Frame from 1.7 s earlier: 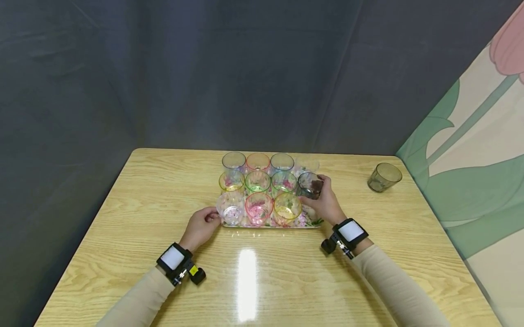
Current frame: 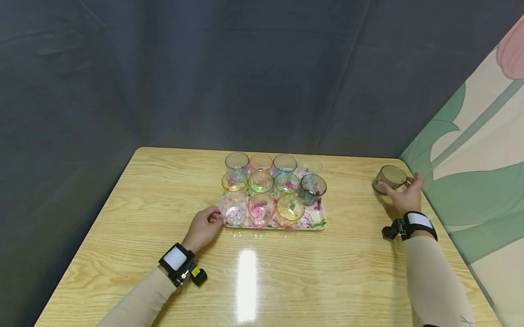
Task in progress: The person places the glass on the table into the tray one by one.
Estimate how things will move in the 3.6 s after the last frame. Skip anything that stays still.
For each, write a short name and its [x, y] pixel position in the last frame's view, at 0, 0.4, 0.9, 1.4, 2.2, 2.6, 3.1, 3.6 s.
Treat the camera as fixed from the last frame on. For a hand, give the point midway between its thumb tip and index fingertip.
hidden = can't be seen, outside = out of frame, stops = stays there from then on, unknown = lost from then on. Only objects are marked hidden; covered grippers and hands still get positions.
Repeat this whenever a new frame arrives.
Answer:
smoky olive-brown glass: [389, 179] [391, 178] [386, 176] [376, 170] [339, 199] [326, 208] [322, 210] [319, 211]
right hand: [408, 176] [402, 177] [396, 175] [387, 169] [346, 201] [332, 212] [329, 213] [325, 214]

